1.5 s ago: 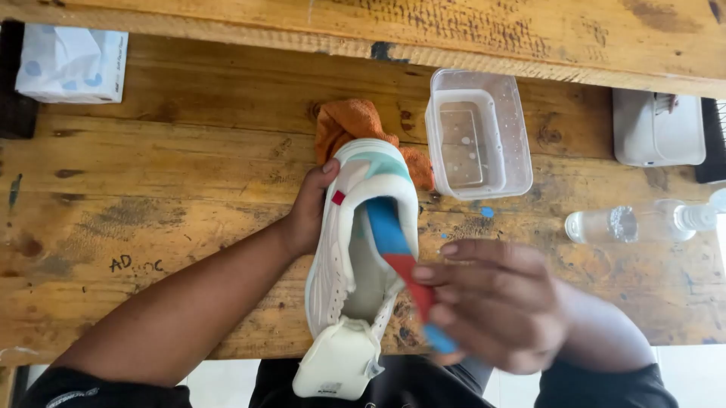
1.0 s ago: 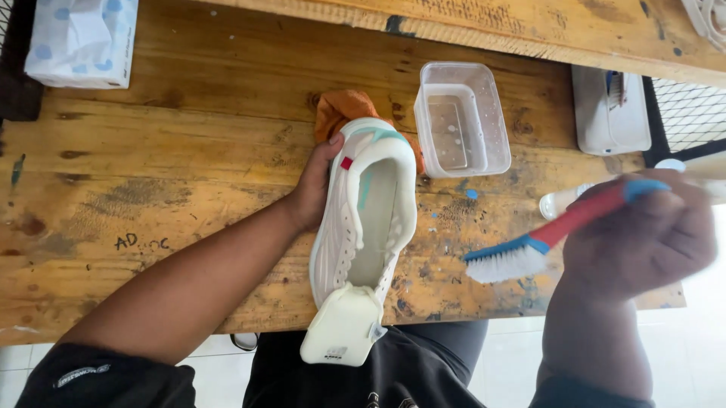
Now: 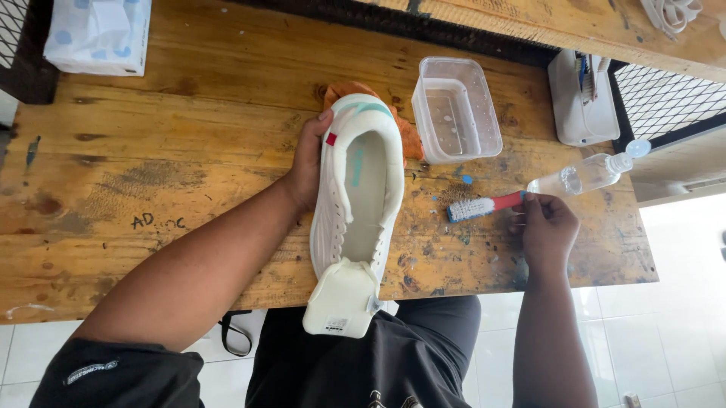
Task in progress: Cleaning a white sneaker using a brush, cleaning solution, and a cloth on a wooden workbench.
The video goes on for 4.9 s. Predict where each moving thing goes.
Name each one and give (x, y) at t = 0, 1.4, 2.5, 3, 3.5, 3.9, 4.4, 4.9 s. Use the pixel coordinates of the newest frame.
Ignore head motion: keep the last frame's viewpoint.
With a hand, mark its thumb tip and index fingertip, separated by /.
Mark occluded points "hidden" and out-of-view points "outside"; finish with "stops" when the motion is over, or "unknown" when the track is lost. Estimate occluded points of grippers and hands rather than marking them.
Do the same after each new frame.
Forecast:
white sneaker: (356, 207) (324, 187) (339, 186) (323, 182) (338, 184) (326, 186) (337, 186) (334, 185)
orange cloth: (361, 95) (382, 133) (517, 227) (368, 175) (459, 190) (364, 164) (381, 185) (366, 132)
left hand: (336, 100)/(381, 109) (298, 81)/(336, 95) (308, 84)/(352, 96) (310, 84)/(347, 100) (313, 82)/(357, 96) (319, 76)/(356, 92) (318, 81)/(350, 94) (328, 80)/(363, 93)
right hand: (531, 194)/(527, 202) (378, 170)/(393, 118) (593, 240)/(580, 247) (409, 187)/(439, 166) (518, 220)/(552, 197) (338, 203)/(389, 121) (392, 205)/(413, 162) (371, 144)/(385, 144)

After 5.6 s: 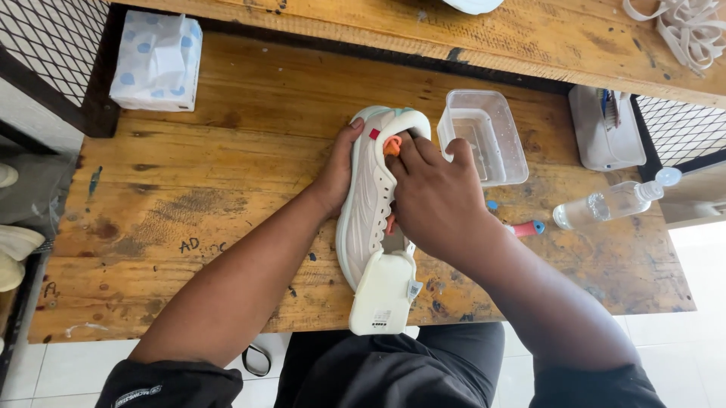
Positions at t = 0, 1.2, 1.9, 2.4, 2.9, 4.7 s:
white sneaker: (374, 213) (379, 208) (378, 208) (380, 206) (373, 202) (383, 201)
orange cloth: (392, 150) (401, 197) (392, 185) (402, 160) (377, 147) (593, 177)
left hand: (369, 117)/(398, 133) (362, 115)/(397, 133) (368, 115)/(395, 136) (355, 117)/(397, 138) (352, 115)/(396, 126) (351, 110)/(385, 124)
right hand: (404, 193)/(399, 162) (389, 246)/(387, 238) (396, 159)/(400, 152) (396, 210)/(397, 192) (378, 209)/(381, 140) (610, 204)/(612, 197)

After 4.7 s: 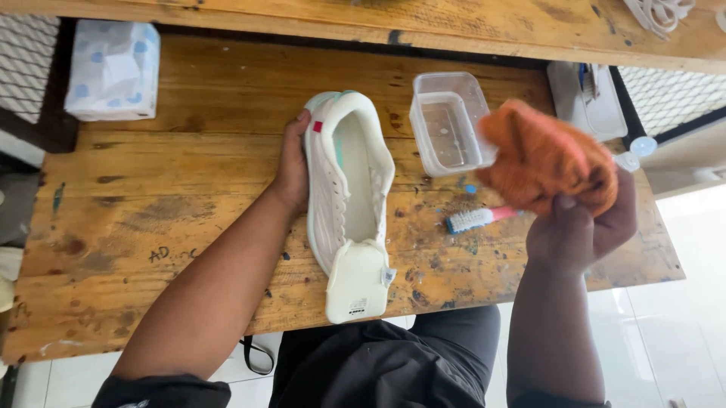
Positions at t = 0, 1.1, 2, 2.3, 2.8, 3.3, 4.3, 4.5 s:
white sneaker: (348, 198) (346, 194) (347, 192) (349, 195) (351, 195) (353, 192) (359, 187) (360, 186)
orange cloth: (547, 159) (515, 159) stops
left hand: (304, 108)/(343, 119) (300, 106)/(340, 114) (301, 109)/(344, 115) (302, 109)/(346, 115) (305, 104)/(337, 114) (308, 104)/(342, 114) (325, 99)/(354, 109) (326, 99)/(355, 111)
right hand: (565, 185)/(568, 178) (415, 282)/(420, 254) (386, 300)/(381, 272) (390, 271)/(378, 264) (389, 270)/(377, 258) (389, 268)/(387, 246) (418, 222)/(438, 191) (418, 219)/(438, 190)

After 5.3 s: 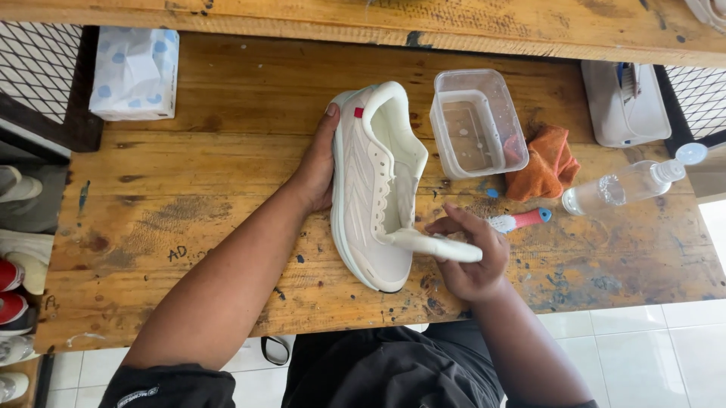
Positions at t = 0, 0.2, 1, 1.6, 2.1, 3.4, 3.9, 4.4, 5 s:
white sneaker: (377, 189) (376, 189) (374, 196) (370, 200) (366, 203) (363, 207) (359, 221) stops
red and blue brush: (514, 221) (514, 221) (514, 221) (514, 221) (514, 221) (514, 221) (511, 223) (498, 230) (503, 136)
left hand: (340, 101)/(367, 109) (340, 100)/(368, 109) (339, 102)/(370, 111) (328, 104)/(368, 112) (320, 109)/(365, 114) (316, 107)/(362, 113) (337, 109)/(377, 121) (332, 115)/(365, 128) (347, 110)/(374, 123)
right hand: (434, 247)/(447, 206) (435, 250)/(445, 213) (475, 312)/(435, 244) (431, 254)/(421, 232) (427, 245)/(418, 228) (444, 231)/(437, 220) (524, 235)/(512, 211) (507, 237)/(506, 226) (512, 145)/(510, 134)

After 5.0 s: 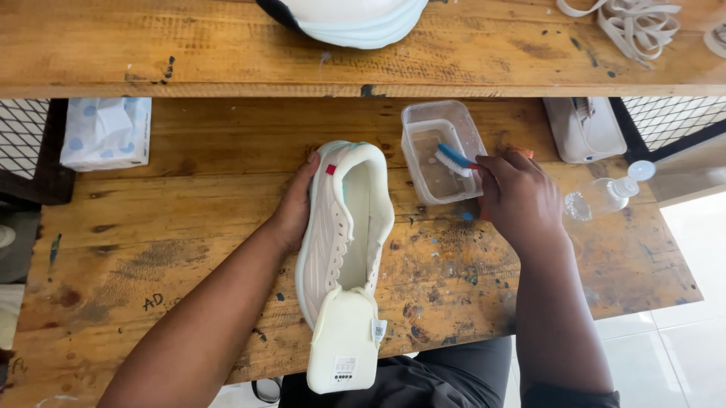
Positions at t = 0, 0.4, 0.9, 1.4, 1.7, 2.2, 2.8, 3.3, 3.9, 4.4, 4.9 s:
white sneaker: (343, 255) (346, 249) (349, 253) (360, 268) (362, 270) (359, 270) (355, 271) (355, 268) (361, 267) (367, 264) (361, 239)
red and blue brush: (471, 165) (461, 170) (477, 163) (445, 196) (446, 192) (431, 227) (441, 211) (454, 221) (460, 237) (505, 169) (477, 177)
left hand: (320, 150)/(349, 158) (317, 147)/(336, 149) (329, 149)/(347, 150) (353, 157)/(372, 163) (355, 156)/(376, 167) (350, 159)/(375, 173) (343, 164)/(373, 178) (344, 163)/(372, 176) (347, 162)/(375, 175) (342, 184)/(371, 189) (329, 160)/(357, 162)
right hand: (481, 173)/(478, 162) (472, 174)/(469, 167) (490, 171)/(489, 163) (460, 200)/(454, 195) (453, 201)/(444, 200) (446, 224)/(427, 224) (462, 217)/(450, 216) (473, 221)/(453, 222) (469, 245)/(474, 228) (520, 176)/(522, 175) (476, 181)/(489, 175)

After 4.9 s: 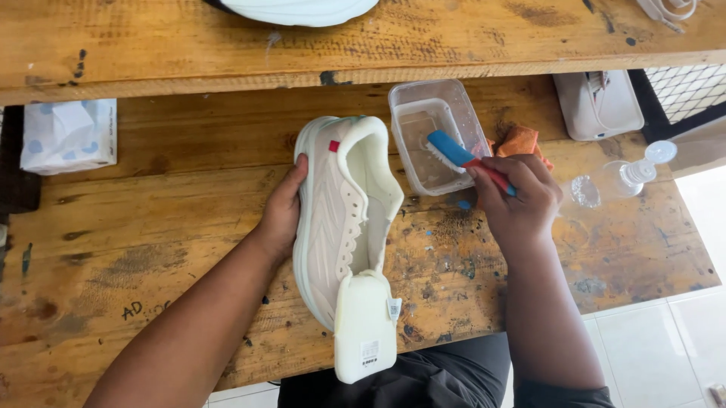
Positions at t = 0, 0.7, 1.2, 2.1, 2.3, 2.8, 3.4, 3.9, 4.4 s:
white sneaker: (346, 236) (340, 233) (344, 223) (335, 177) stops
red and blue brush: (471, 163) (470, 172) (464, 171) (407, 242) (410, 230) (399, 225) (462, 167) (458, 173) (423, 235)
left hand: (305, 152)/(339, 151) (303, 149)/(331, 148) (298, 148)/(325, 139) (276, 100)/(306, 98) (278, 97)/(305, 91) (280, 100)/(310, 95) stops
right hand: (471, 167)/(485, 161) (471, 169)/(479, 168) (470, 169)/(478, 166) (433, 247)/(426, 233) (434, 244)/(425, 222) (423, 241)/(419, 216) (475, 170)/(478, 167) (470, 172)/(470, 168) (451, 235)/(446, 222)

